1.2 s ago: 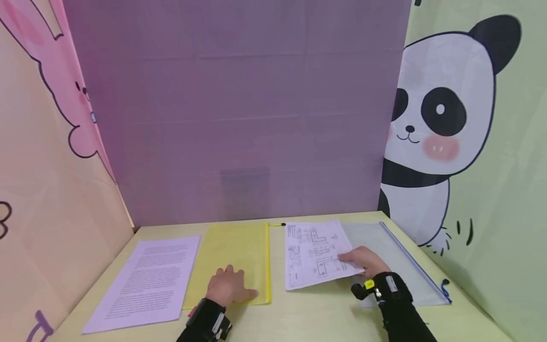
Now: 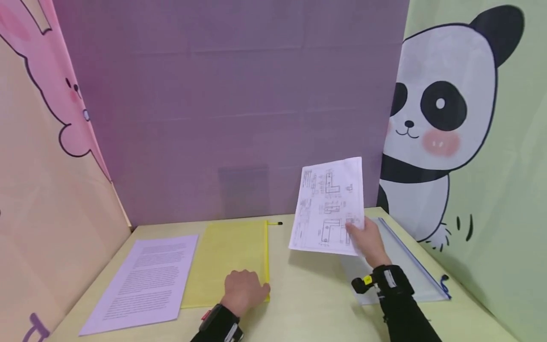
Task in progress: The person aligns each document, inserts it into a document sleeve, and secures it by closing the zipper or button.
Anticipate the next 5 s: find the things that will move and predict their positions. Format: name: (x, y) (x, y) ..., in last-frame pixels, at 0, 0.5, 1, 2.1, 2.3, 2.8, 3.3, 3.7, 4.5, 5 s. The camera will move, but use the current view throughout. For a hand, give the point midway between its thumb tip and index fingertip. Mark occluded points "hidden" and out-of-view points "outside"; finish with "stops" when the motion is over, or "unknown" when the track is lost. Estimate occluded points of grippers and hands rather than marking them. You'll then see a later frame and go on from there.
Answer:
white sheet with technical drawings: (329, 208) (319, 217) (300, 221) (299, 230) (298, 234) (296, 241) stops
right hand: (349, 219) (337, 226) (318, 231) (314, 236) (314, 239) (312, 242) (312, 246) stops

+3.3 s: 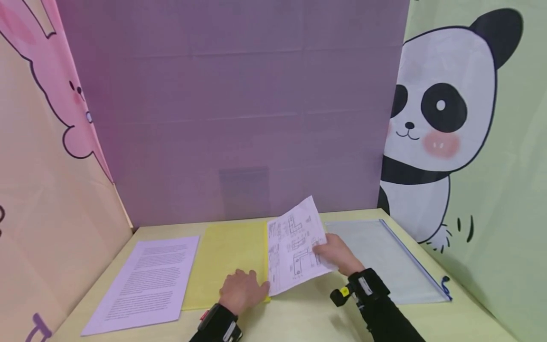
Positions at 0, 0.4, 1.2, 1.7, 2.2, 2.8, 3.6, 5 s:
right hand: (313, 247) (313, 248) (314, 246) (315, 247) (316, 251) (317, 250) (313, 251) (305, 255)

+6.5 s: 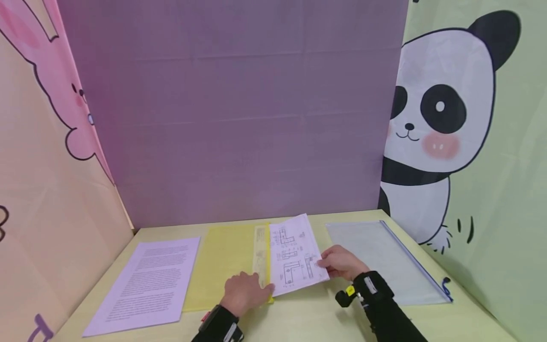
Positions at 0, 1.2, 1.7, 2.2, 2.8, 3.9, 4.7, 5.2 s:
white sheet with technical drawings: (287, 256) (279, 258) (279, 259) (275, 258) (277, 259) (274, 260) stops
right hand: (318, 263) (311, 265) (311, 268) (308, 269) (309, 270) (305, 274) stops

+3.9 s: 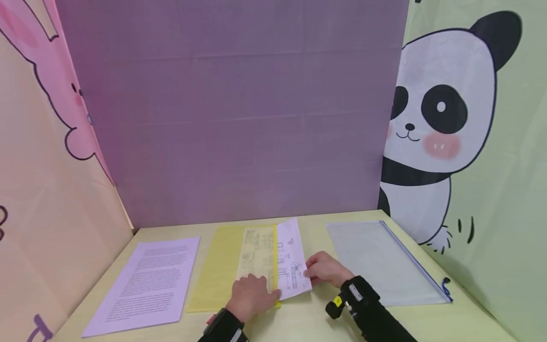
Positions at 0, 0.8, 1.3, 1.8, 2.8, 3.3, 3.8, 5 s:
yellow zippered document sleeve: (239, 265) (240, 265) (240, 265) (241, 265) (241, 264) (242, 264) (243, 264) (258, 264)
right hand: (305, 275) (302, 271) (302, 272) (300, 273) (297, 275) (298, 275) (293, 275) (308, 262)

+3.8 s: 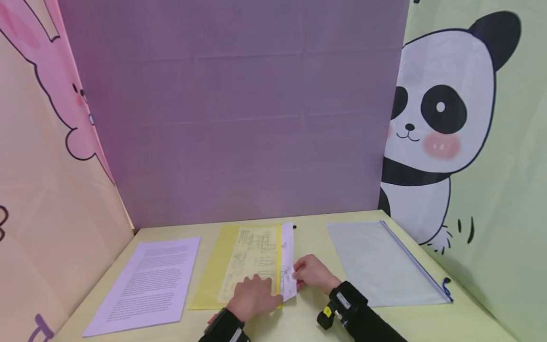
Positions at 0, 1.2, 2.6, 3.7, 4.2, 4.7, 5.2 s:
yellow zippered document sleeve: (243, 264) (258, 264) stops
right hand: (293, 275) (309, 262) (310, 263) (301, 272) (298, 272) (295, 272) (295, 276)

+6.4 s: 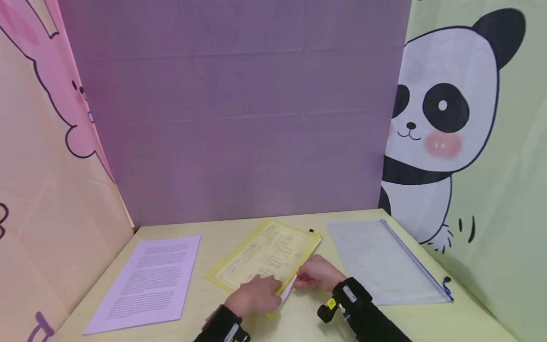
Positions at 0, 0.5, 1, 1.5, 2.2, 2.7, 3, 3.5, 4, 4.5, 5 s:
left hand: (284, 292) (284, 292) (285, 293) (286, 293) (285, 295) (285, 295) (286, 296) (286, 295) (273, 300) (259, 294) (251, 290)
right hand: (295, 272) (292, 270) (291, 272) (292, 272) (290, 275) (290, 275) (291, 275) (293, 276) (302, 263) (325, 250) (326, 258)

